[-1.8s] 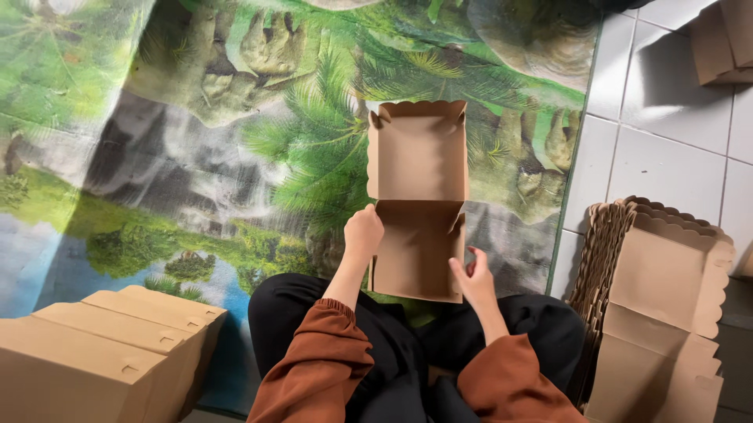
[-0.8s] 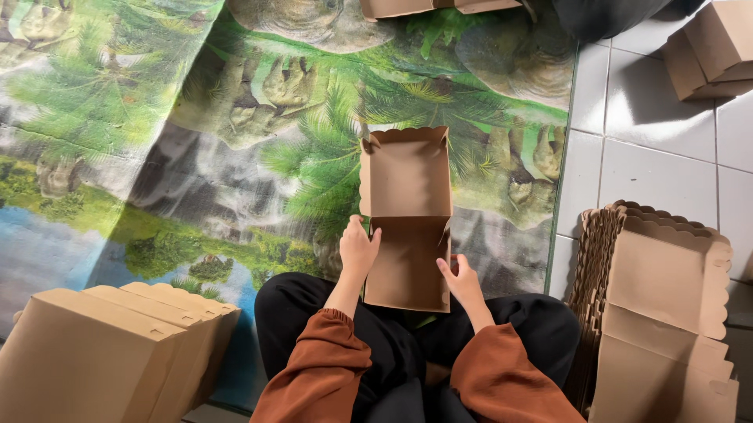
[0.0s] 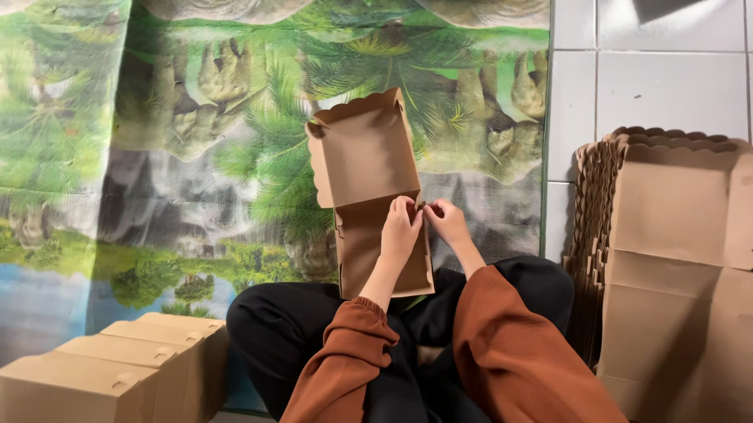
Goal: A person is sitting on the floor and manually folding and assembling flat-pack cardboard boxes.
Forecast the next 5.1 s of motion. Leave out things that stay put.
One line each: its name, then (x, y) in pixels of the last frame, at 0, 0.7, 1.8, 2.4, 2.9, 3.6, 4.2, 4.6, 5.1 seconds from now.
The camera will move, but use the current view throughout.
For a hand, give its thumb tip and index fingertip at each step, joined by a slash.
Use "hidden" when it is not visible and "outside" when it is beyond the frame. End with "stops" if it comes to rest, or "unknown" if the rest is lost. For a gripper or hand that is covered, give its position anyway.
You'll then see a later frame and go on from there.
brown cardboard box with scalloped lid: (372, 200) (373, 196) (370, 197) (381, 195) (390, 190) (391, 189) (387, 188) (388, 188) (383, 192)
left hand: (418, 213)/(410, 206) (413, 213)/(411, 214) (405, 217)/(402, 208) (422, 206)/(421, 204) (426, 206)/(406, 202) (349, 237)/(334, 227) (364, 246)/(349, 225) (369, 243)/(348, 223) (350, 250)/(344, 225)
right hand: (422, 208)/(426, 211) (430, 204)/(426, 208) (426, 200)/(427, 209) (415, 206)/(432, 208) (430, 206)/(431, 203) (434, 212)/(437, 202) (428, 202)/(436, 202) (438, 206)/(440, 201) (406, 187)/(438, 166)

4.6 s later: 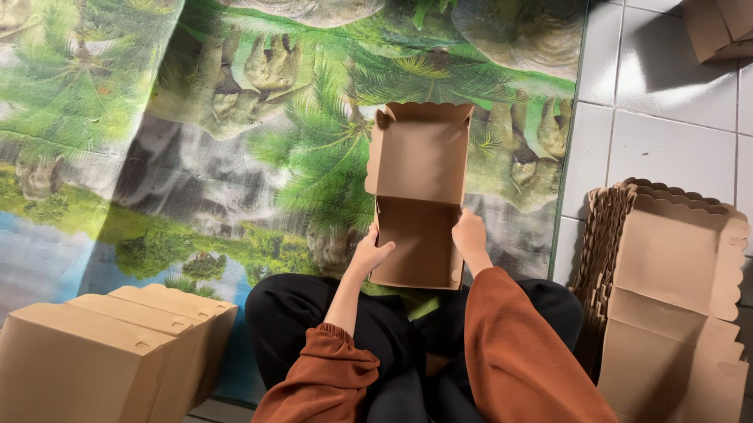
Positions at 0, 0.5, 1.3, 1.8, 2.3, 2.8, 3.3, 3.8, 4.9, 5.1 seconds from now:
brown cardboard box with scalloped lid: (419, 196) (420, 198) (423, 195) (418, 241) (421, 246) (422, 242) (436, 243) (458, 256) (468, 261) (468, 260)
left hand: (394, 245)/(373, 224) (379, 248)/(374, 224) (371, 240)/(368, 219) (353, 258)/(346, 232) (365, 281)/(366, 269) (368, 283)/(367, 270) (377, 271)/(383, 270) (416, 291)/(417, 290) (437, 293)/(435, 292) (434, 291)/(432, 291)
right hand: (464, 220)/(464, 217) (445, 195)/(473, 182) (463, 182)/(469, 168) (498, 241)/(486, 214) (433, 321)/(419, 312) (427, 297)/(423, 292) (463, 271)/(461, 277) (417, 306)/(430, 291) (444, 292)/(444, 297) (442, 293)/(442, 298)

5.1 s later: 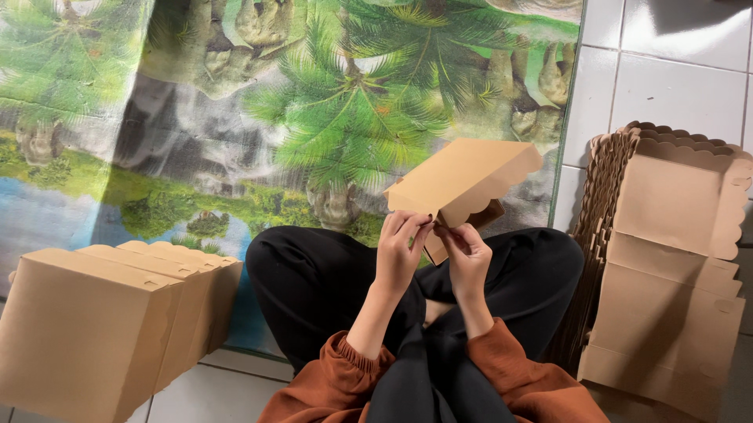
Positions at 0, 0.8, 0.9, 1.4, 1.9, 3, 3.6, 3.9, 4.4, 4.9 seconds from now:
brown cardboard box with scalloped lid: (464, 192) (457, 192) (455, 192) (451, 191) (451, 189) (448, 183) (441, 183) (434, 189) (432, 194) (434, 196)
left hand: (430, 222)/(428, 221) (424, 217)/(419, 221) (423, 219)/(419, 223) (419, 219)/(414, 220) (418, 231)/(417, 233) (433, 213)/(431, 214) (417, 212)/(417, 220) (398, 216)/(403, 220) (403, 228)/(409, 235) (409, 236)/(414, 239)
right hand: (438, 227)/(439, 233) (424, 221)/(429, 227) (424, 222)/(429, 225) (427, 223)/(430, 223) (424, 229)/(427, 232) (438, 224)/(439, 224) (427, 228)/(429, 223) (436, 239)/(436, 239) (447, 233)/(440, 230) (443, 235)/(439, 233)

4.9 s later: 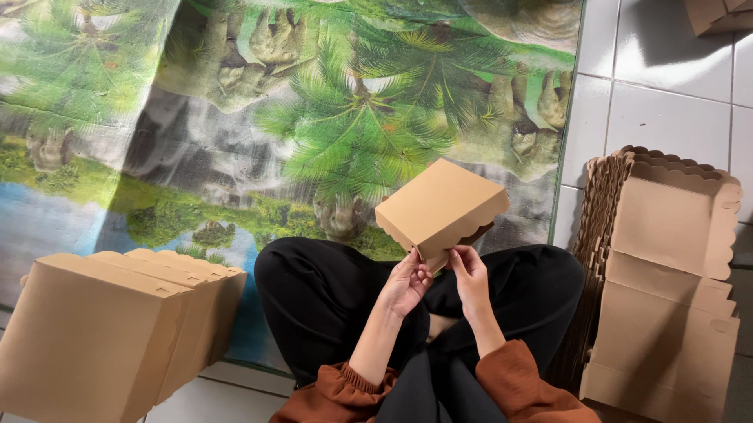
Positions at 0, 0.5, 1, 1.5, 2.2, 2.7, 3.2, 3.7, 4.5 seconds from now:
brown cardboard box with scalloped lid: (441, 211) (442, 213) (433, 211) (412, 195) (387, 194) (378, 196) (380, 194) (384, 193) (386, 195)
left hand: (416, 250)/(421, 253) (423, 258)/(425, 262) (407, 252)/(409, 259) (357, 206)/(363, 217) (416, 230)/(414, 235) (402, 226)/(400, 230) (404, 226)/(404, 232) stops
right hand: (450, 250)/(446, 248) (462, 256)/(456, 254) (469, 254)/(474, 244) (463, 214)/(459, 218) (440, 216)/(432, 216) (413, 231)/(416, 215) (424, 216)/(420, 214) (426, 216)/(422, 217) (428, 217)/(426, 223)

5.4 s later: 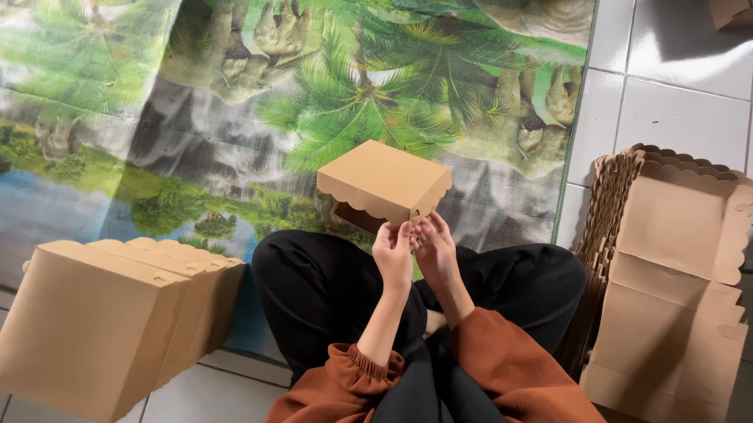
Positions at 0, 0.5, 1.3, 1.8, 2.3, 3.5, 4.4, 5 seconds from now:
brown cardboard box with scalloped lid: (384, 188) (391, 188) (395, 188) (396, 189) (402, 188) (408, 195) (417, 185) (419, 184)
left hand: (407, 221)/(408, 225) (426, 227)/(420, 232) (419, 240)/(421, 244) (418, 245)/(414, 249) (354, 202)/(330, 198) (378, 218)/(352, 204) (386, 219)/(365, 202) (384, 230)/(372, 187)
right hand: (423, 229)/(429, 214) (430, 227)/(435, 210) (430, 233)/(441, 221) (418, 233)/(451, 214) (423, 238)/(444, 209) (439, 246)/(446, 214) (456, 236)/(456, 204) (445, 232)/(457, 198)

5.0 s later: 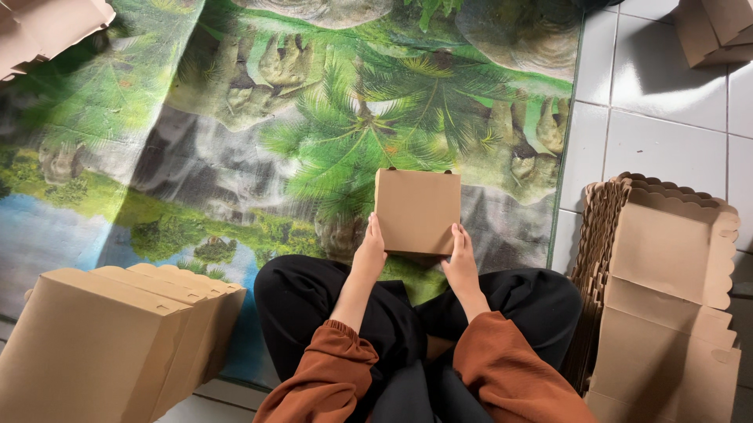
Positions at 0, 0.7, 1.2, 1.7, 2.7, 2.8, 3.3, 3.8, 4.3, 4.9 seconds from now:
left hand: (384, 256)/(372, 214) (368, 246)/(374, 213) (367, 255)/(374, 214) (369, 253)/(375, 214) (369, 254)/(375, 213) (370, 256)/(375, 214) (369, 255)/(374, 212) (369, 252)/(365, 224) (385, 237)/(380, 215) (382, 234)/(374, 215)
right hand: (444, 258)/(455, 225) (459, 254)/(455, 221) (461, 257)/(454, 221) (461, 257)/(455, 222) (461, 259)/(455, 222) (461, 258)/(454, 223) (460, 258)/(455, 220) (447, 259)/(478, 227) (455, 257)/(463, 222) (462, 226)/(463, 220)

